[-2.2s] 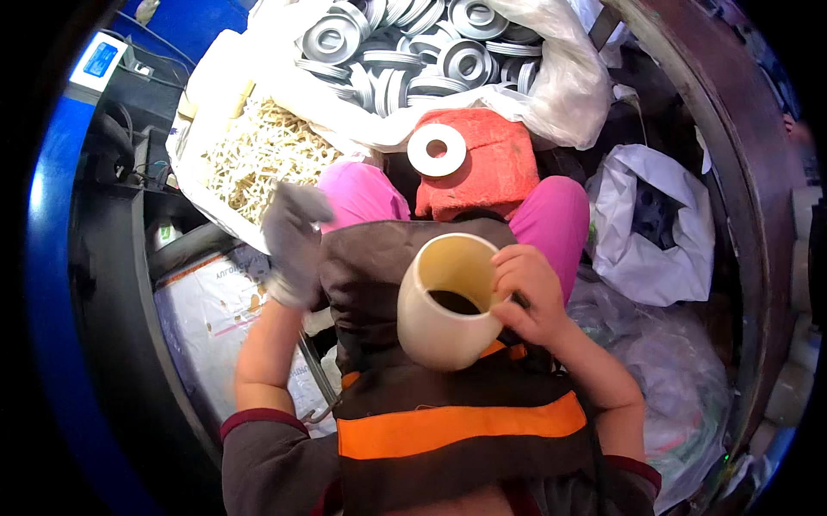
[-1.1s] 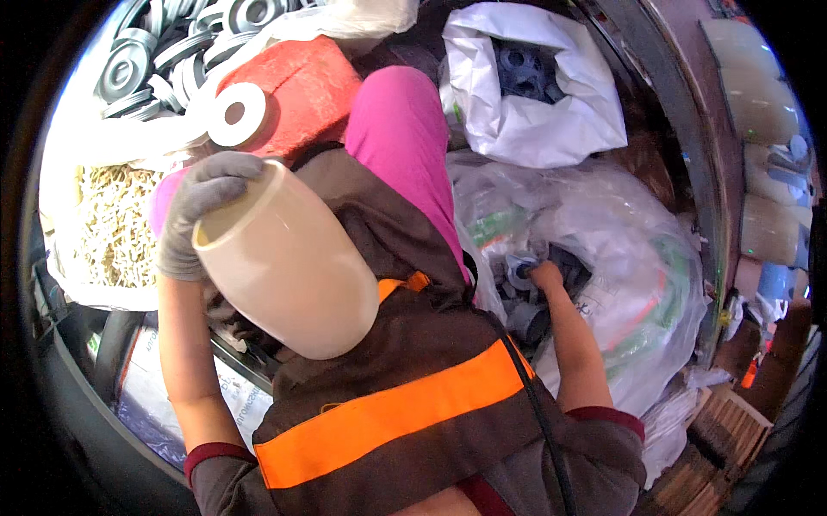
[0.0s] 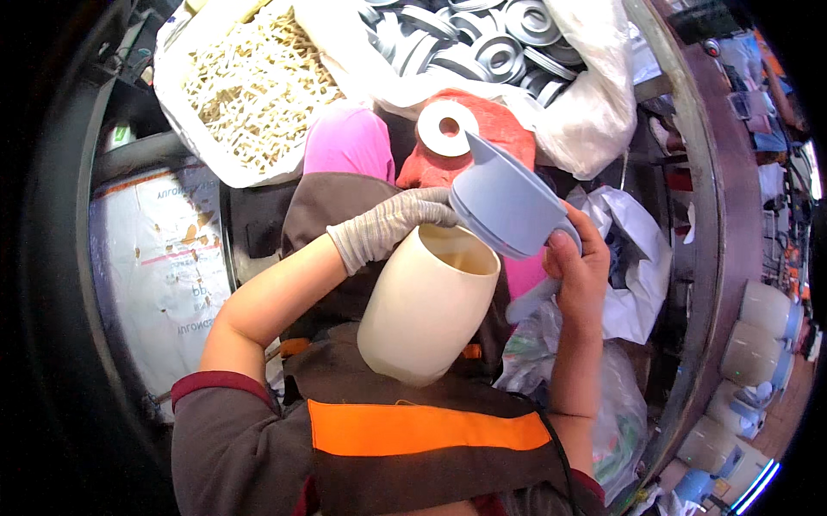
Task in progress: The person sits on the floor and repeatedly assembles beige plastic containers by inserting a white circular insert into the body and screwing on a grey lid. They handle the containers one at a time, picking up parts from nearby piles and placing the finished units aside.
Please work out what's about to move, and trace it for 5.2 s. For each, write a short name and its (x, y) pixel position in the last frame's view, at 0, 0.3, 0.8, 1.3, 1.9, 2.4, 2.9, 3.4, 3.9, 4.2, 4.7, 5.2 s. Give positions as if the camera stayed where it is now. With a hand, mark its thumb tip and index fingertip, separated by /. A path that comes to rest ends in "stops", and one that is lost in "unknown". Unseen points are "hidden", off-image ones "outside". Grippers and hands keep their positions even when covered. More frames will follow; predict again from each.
beige plastic jug body: (426, 304) (425, 307) (424, 313) (428, 322) (528, 230) (494, 165) (481, 159) (475, 168) (492, 223) (480, 241) (421, 179) (407, 158)
blue-grey jug top with spout and handle: (504, 200) (469, 208) (457, 226) (454, 237) (617, 201) (519, 118) (497, 111) (541, 169) (534, 140) (485, 152) (340, 124) (310, 124)
white ring-shaped disc: (447, 126) (447, 126) (447, 126) (447, 126) (457, 131) (551, 43) (565, 80) (568, 112) (470, 93) (459, 129) stops
left hand: (456, 209)/(475, 208) (417, 163)/(457, 182) (412, 180)/(459, 201) (459, 261)/(469, 227) (462, 152)/(472, 110) (550, 79)/(567, 8) (567, 113)/(584, 67) (567, 136)/(588, 85) (477, 97)/(469, 83) (494, 167)/(487, 158) (313, 112)/(341, 122) (285, 112)/(313, 108)
right hand: (548, 236)/(550, 203) (520, 225)/(504, 214) (501, 230)/(491, 217) (493, 244)/(480, 240) (661, 247)/(628, 245) (544, 160)/(543, 143) (528, 177)/(546, 166) (533, 183)/(551, 169) (582, 188)/(575, 188) (539, 176)/(536, 180) (476, 85)/(484, 74) (489, 142)/(505, 122)

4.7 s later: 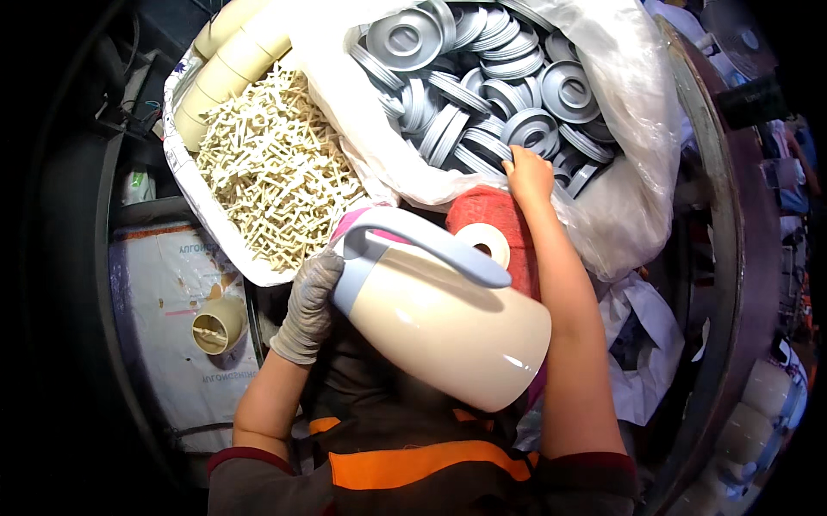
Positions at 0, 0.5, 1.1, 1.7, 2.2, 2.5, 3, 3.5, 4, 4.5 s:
beige plastic jug body: (446, 325) (432, 282) (427, 289) (459, 336) (452, 345) (445, 352) (454, 312) (489, 341) (474, 322) (467, 342)
blue-grey jug top with spout and handle: (362, 258) (330, 246) (323, 246) (318, 309) (351, 285) (368, 287) (345, 291) (374, 295) (376, 300) (383, 280)
grey round screw-on base: hidden (521, 211) (536, 323) (555, 336) (532, 385) (530, 400) (533, 338) (556, 362) (542, 348) (536, 367)
left hand: (333, 255)/(363, 246) (302, 235)/(332, 225) (307, 237)/(336, 224) (279, 334)/(312, 277) (333, 269)/(371, 255) (358, 274)/(391, 270) (319, 291)/(354, 264) (350, 292)/(383, 264) (368, 291)/(402, 271) (370, 262)/(400, 260)
right hand: (505, 163)/(514, 150) (516, 248)/(534, 226) (524, 356)/(568, 299) (541, 343)/(531, 307) (517, 393)/(561, 358) (514, 413)/(558, 377) (591, 353)/(583, 302) (599, 357)/(592, 297) (595, 342)/(588, 296) (534, 413)/(575, 368)

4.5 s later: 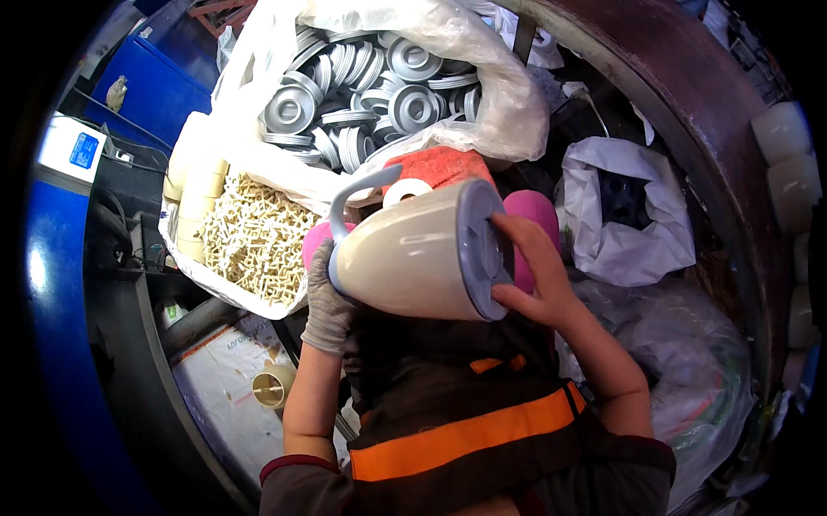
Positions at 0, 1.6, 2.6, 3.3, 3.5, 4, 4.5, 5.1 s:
beige plastic jug body: (273, 384) (277, 388) (385, 258) (424, 340) (422, 339) (445, 331) (442, 333) (443, 341)
left hand: (321, 244)/(344, 235) (271, 379)/(260, 374) (302, 302)/(257, 247) (235, 227)/(225, 230) (360, 294)/(358, 264) (410, 274)/(430, 267) (417, 266)/(429, 259) (435, 267)/(452, 262)
right hand: (495, 284)/(496, 218) (673, 96)/(680, 77) (422, 311)/(417, 198) (449, 316)/(453, 285) (448, 312)/(450, 280) (581, 376)/(593, 379) (597, 378)/(599, 373) (630, 243)/(634, 192)

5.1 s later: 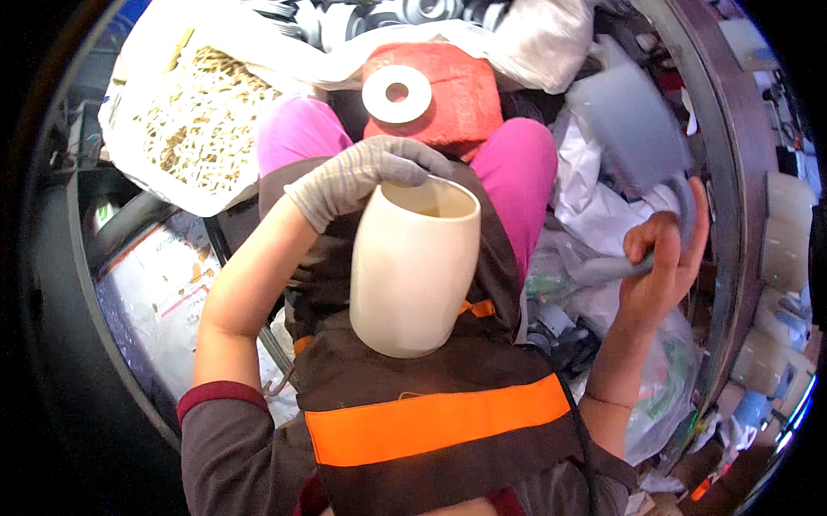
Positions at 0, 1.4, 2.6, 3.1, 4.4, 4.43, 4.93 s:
white ring-shaped disc: (397, 93) (397, 93) outside outside (401, 66) (403, 74) (398, 78)
beige plastic jug body: (413, 267) (415, 294) (446, 92) (450, 100) (448, 157) (446, 165) (397, 176)
blue-grey jug top with spout and handle: (629, 129) (431, 192) (461, 27) (453, 65) (493, 61) (484, 69) (340, 112)
left hand: (427, 174)/(446, 173) (416, 203)/(441, 177) outside (499, 27)/outside (412, 63)/(403, 47) (410, 64)/(403, 51) (342, 111)/(351, 119)
right hand: (676, 228)/(684, 178) (502, 193)/(484, 195) (511, 71)/(504, 69) (496, 105)/(515, 92) (551, 103)/(542, 108) (544, 107)/(537, 112) (430, 38)/(427, 45)

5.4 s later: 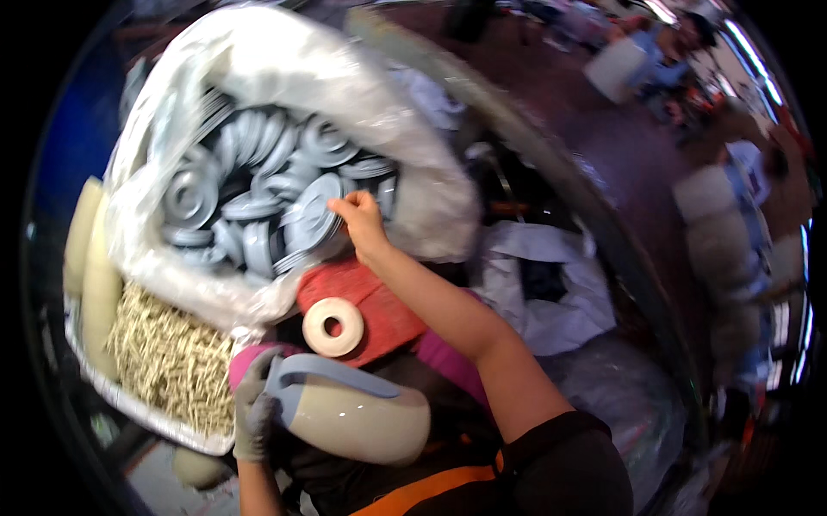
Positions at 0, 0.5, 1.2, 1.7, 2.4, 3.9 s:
beige plastic jug body: (362, 418) (354, 406) (379, 360) (378, 381) (407, 398) (694, 239)
blue-grey jug top with spout and handle: (287, 387) (283, 366) (288, 356) (289, 379) (297, 393) (750, 199)
grey round screw-on base: (314, 213) (381, 275) (470, 349) (470, 371) (490, 390) (648, 279)
left hand: (274, 392)/(290, 375) (260, 375)/(270, 343) (266, 356)/(285, 335) (267, 372)/(294, 353) (275, 401)/(294, 366) (337, 375)/(342, 369)
right hand: (337, 204)/(348, 202) (378, 303)/(381, 267) (476, 375)/(483, 316) (471, 398)/(477, 341) (516, 337)/(462, 295) (722, 258)/(706, 245)

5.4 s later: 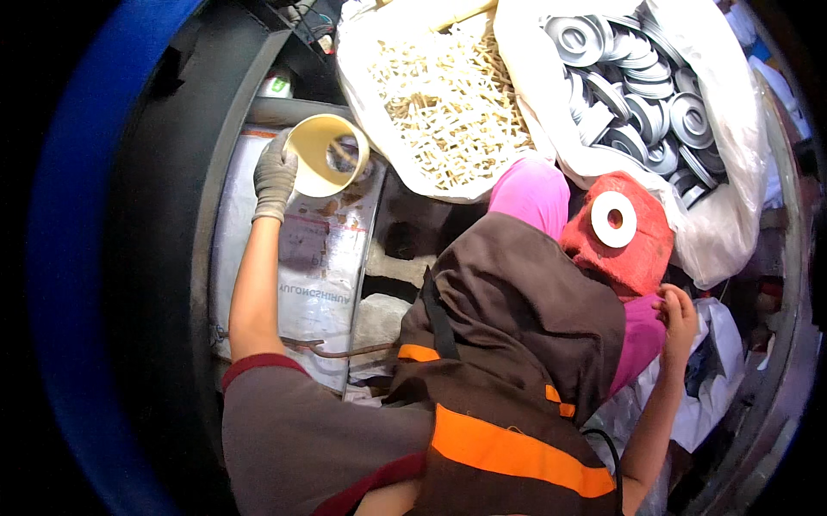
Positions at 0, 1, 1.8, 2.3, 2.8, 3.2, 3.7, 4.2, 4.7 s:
beige plastic jug body: (324, 156) (585, 240) (521, 348) (524, 348) (543, 331) (536, 333) (535, 330) (537, 334) (539, 328)
blue-grey jug top with spout and handle: hidden hidden hidden hidden hidden hidden hidden (629, 319) (615, 343)
left hand: (292, 153)/(290, 133) (547, 133)/(554, 134) (571, 180)/(552, 222) (639, 230)/(598, 280) (601, 199)/(605, 187) (607, 294)/(604, 303) (603, 288)/(599, 292) (608, 300)/(627, 284) (595, 292)/(608, 293)
right hand: (672, 293)/(664, 288) (631, 283)/(631, 261) (588, 353)/(592, 346) (593, 313)/(580, 299) (624, 318)/(611, 324) (614, 420)/(604, 425) (627, 429)/(632, 440) (652, 303)/(646, 287) (634, 365)/(633, 350)

